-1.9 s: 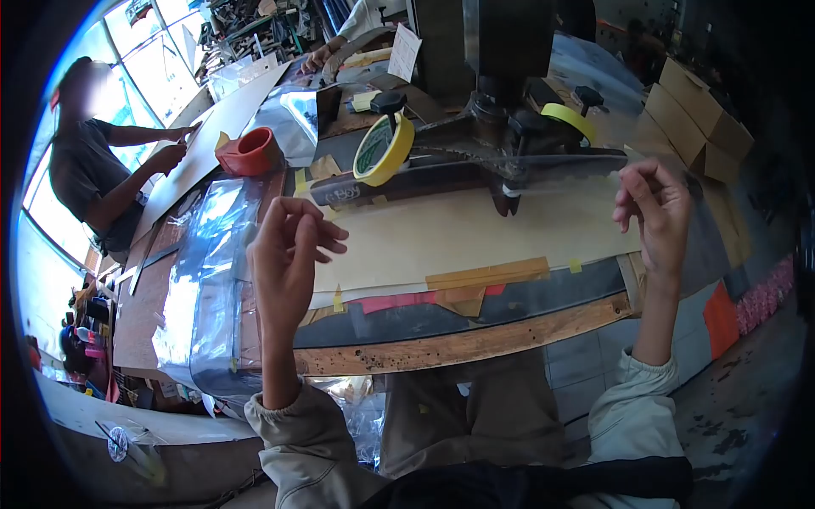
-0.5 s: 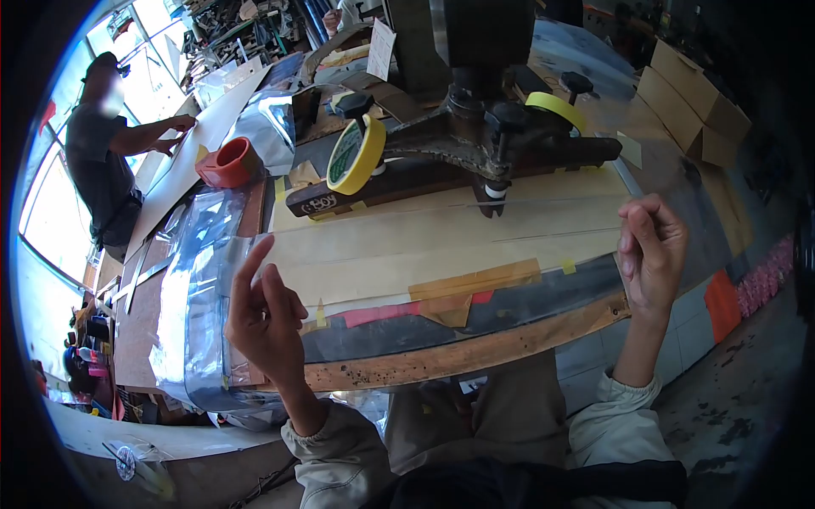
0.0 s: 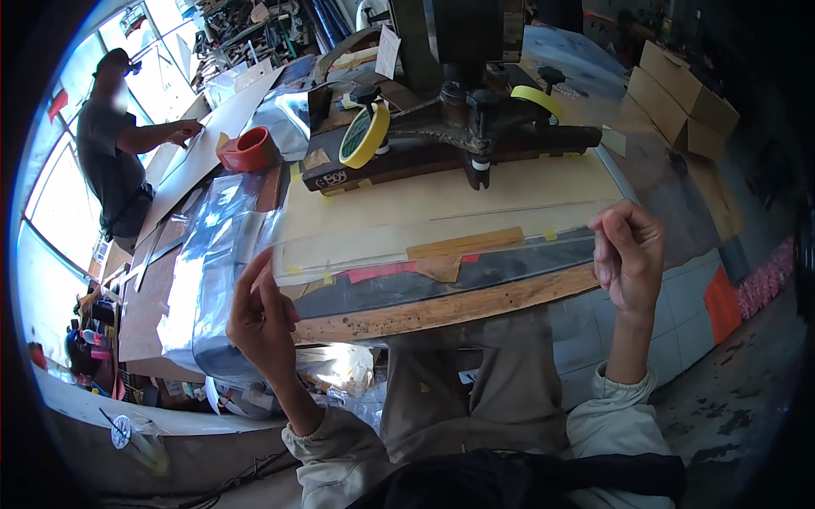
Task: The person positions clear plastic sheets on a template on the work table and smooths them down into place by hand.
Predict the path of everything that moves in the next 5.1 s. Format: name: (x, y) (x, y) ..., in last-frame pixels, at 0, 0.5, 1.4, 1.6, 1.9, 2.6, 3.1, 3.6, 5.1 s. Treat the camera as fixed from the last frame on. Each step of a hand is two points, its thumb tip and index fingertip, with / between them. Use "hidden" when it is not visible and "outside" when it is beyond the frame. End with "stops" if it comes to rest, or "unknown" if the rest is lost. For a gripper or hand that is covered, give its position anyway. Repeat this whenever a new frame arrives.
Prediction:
clear plastic sheet: (443, 261) (468, 246) (475, 254) (469, 254) (475, 251) (505, 286) (629, 81) (587, 84) hidden
left hand: (263, 271)/(260, 247) (245, 264)/(237, 235) (284, 261)/(280, 228) (297, 262)/(293, 230) (308, 255)/(303, 228) (370, 269)/(376, 260) (342, 273)/(343, 268) (319, 269)/(327, 270) (372, 288)/(353, 251)
right hand: (610, 211)/(593, 229) (673, 211)/(645, 227) (677, 202)/(661, 216) (668, 203)/(652, 216) (662, 196)/(634, 207) (613, 273)/(609, 270) (676, 110)/(670, 109) (615, 109)/(608, 113) (621, 196)/(647, 182)

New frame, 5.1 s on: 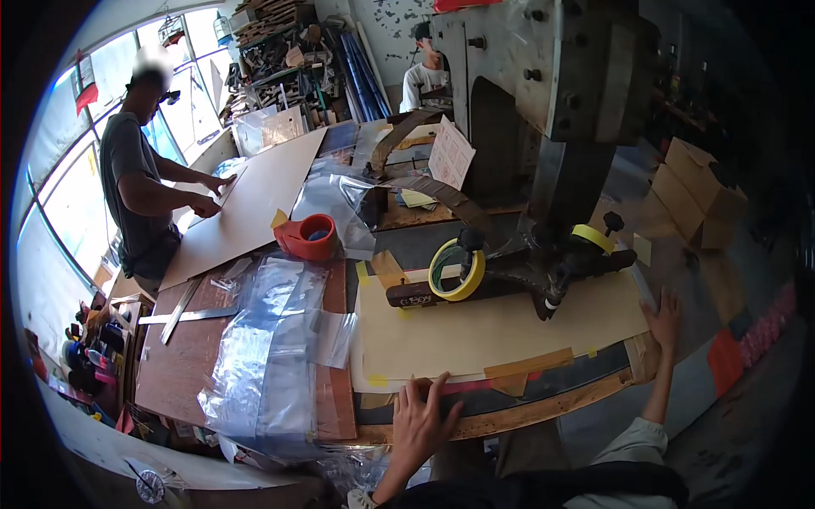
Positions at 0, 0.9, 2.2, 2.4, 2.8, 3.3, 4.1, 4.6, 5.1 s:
clear plastic sheet: hidden (679, 291) (667, 268) (668, 273) (670, 277) (678, 278) (676, 257) (727, 256) (594, 352)
left hand: (457, 402)/(444, 373) (440, 390)/(434, 376) (440, 389)/(432, 377) (440, 390)/(433, 377) (440, 389)/(434, 377) (439, 389)/(433, 377) (441, 388)/(434, 377) (454, 396)/(451, 381) (545, 456)/(512, 409)
right hand: (644, 303)/(665, 288) (645, 307)/(662, 302) (641, 248)/(635, 232) (643, 253)/(635, 234) (642, 250)/(636, 239) (643, 245)/(642, 241) (731, 185)/(729, 183) (753, 204)/(746, 197) (524, 390)/(529, 369)

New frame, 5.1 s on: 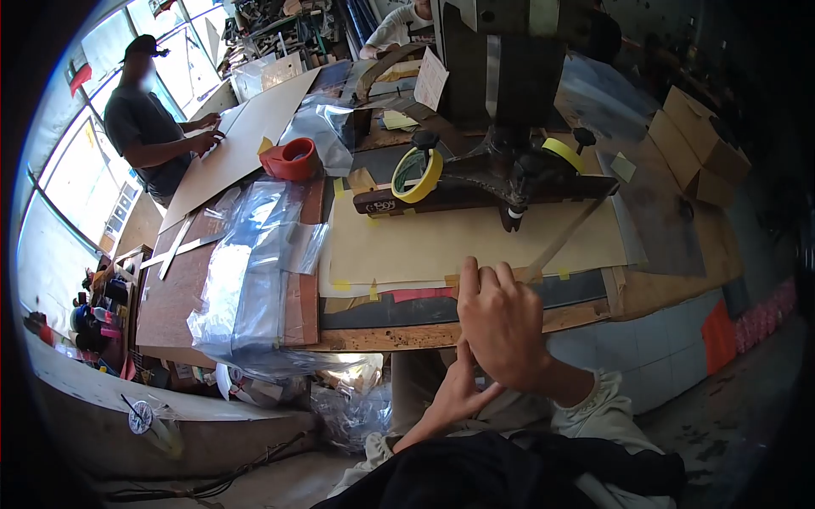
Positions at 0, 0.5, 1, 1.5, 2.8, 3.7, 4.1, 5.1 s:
clear plastic sheet: (548, 255) (474, 273) (497, 270) (494, 263) stops
left hand: (504, 380)/(469, 319) (446, 361)/(425, 320) (433, 336)/(409, 295) (451, 342)/(444, 309) (452, 325)/(445, 295) (449, 326)/(445, 296) (447, 324)/(442, 292) (441, 303)/(438, 275)
right hand: (472, 291)/(477, 267) (468, 348)/(480, 292) (548, 301)/(568, 268) (543, 314)/(562, 280) (543, 296)/(557, 267) (545, 294)/(556, 269) (542, 296)/(556, 269) (537, 279)/(551, 251)

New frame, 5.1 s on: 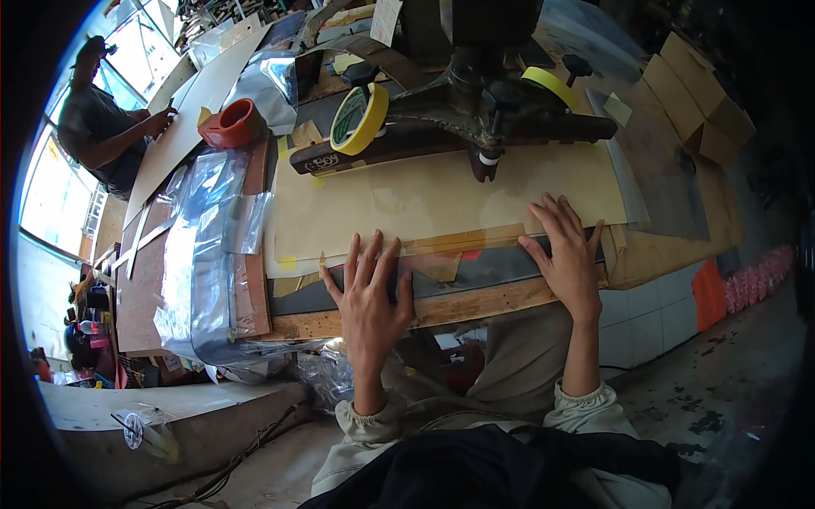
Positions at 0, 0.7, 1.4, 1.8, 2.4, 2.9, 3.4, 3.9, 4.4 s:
clear plastic sheet: (469, 223) (461, 222) (457, 227) (457, 227) (462, 222) (469, 255) stops
right hand: (520, 240)/(537, 206) (519, 236)/(535, 203) (518, 236)/(536, 204) (518, 236)/(536, 205) (520, 235)/(536, 204) (543, 307)/(558, 274) (601, 309)/(612, 294) (598, 298)/(595, 296) (590, 270)/(593, 269)

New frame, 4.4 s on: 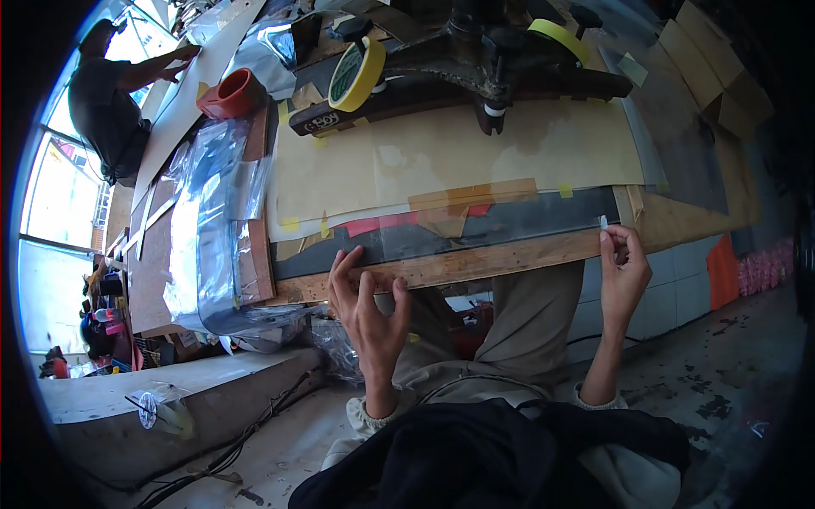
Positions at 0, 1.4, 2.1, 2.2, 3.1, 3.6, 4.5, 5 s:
clear plastic sheet: (478, 207) (468, 219) (476, 212) (475, 194) (471, 164) stops
left hand: (393, 284)/(385, 288) (339, 331)/(345, 324) (295, 291)/(284, 285) (305, 247)/(278, 234) (325, 231)/(300, 211) (362, 236)/(337, 212) (442, 253)/(433, 224) (444, 250)/(432, 223)
right hand: (605, 232)/(608, 231) (572, 267)/(571, 262) (629, 233)/(619, 226) (663, 196)/(656, 181) (635, 173)/(645, 157) (629, 177)/(634, 161) (551, 208)/(549, 196) (551, 209)/(550, 196)

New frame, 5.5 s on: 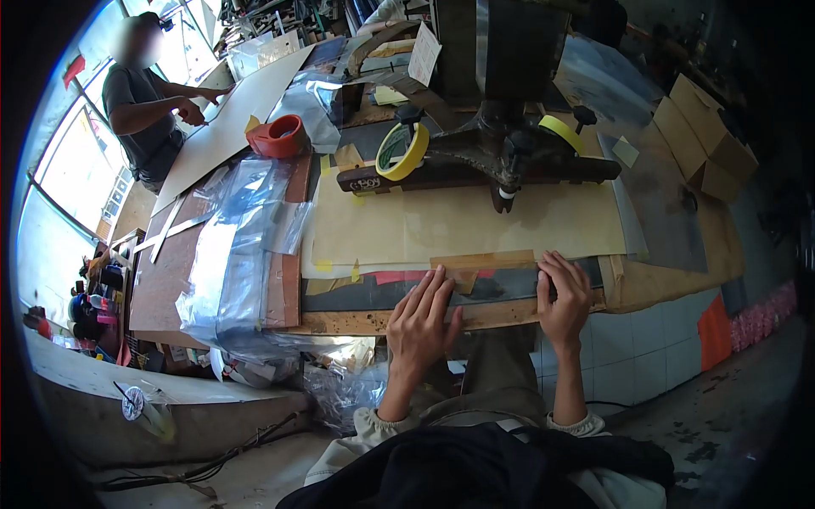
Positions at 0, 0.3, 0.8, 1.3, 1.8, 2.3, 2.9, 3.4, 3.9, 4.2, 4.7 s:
clear plastic sheet: (488, 239) (489, 244) (488, 255) (489, 269) (493, 262) stops
left hand: (454, 305)/(449, 280) (463, 305)/(453, 278) (477, 312)/(462, 296) (462, 307)/(463, 296) stops
right hand: (544, 274)/(545, 265) (531, 271)/(540, 268) (515, 290)/(531, 274) (522, 301)/(521, 287) stops

